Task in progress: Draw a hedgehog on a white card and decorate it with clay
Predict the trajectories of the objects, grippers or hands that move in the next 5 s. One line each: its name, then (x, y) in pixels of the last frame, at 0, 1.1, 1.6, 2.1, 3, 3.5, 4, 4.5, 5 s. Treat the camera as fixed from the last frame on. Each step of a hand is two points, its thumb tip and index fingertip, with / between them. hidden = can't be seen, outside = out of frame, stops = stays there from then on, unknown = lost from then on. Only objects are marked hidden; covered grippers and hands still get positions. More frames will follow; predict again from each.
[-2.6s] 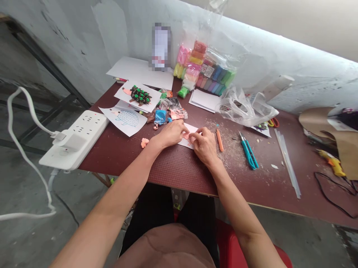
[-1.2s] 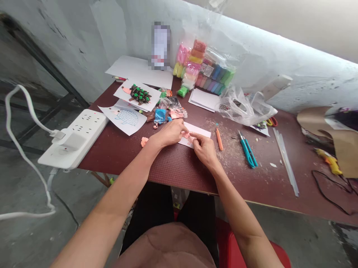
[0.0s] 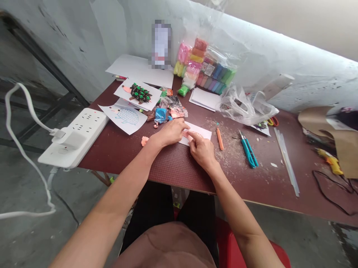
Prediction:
right hand: (193, 141)/(188, 133) (191, 144)/(186, 135) (194, 142)/(189, 134) (197, 137)/(192, 131) (195, 135)/(188, 135) (196, 136)/(187, 133) (199, 136)/(188, 130) (200, 137)/(189, 130) (195, 138)/(189, 136)

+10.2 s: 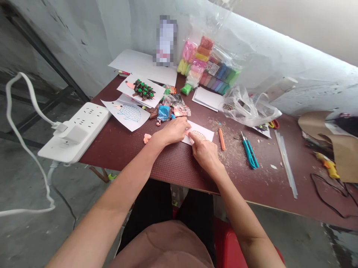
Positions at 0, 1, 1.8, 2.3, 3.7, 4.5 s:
left hand: (185, 131)/(187, 133) (180, 123)/(189, 122) (179, 124)/(188, 118) (185, 121)/(191, 118) (184, 124)/(191, 125) (183, 125)/(190, 125)
right hand: (196, 143)/(190, 134) (206, 130)/(202, 129) (210, 131)/(205, 130) (214, 126)/(205, 124) (200, 132)/(192, 132) (201, 132)/(192, 129)

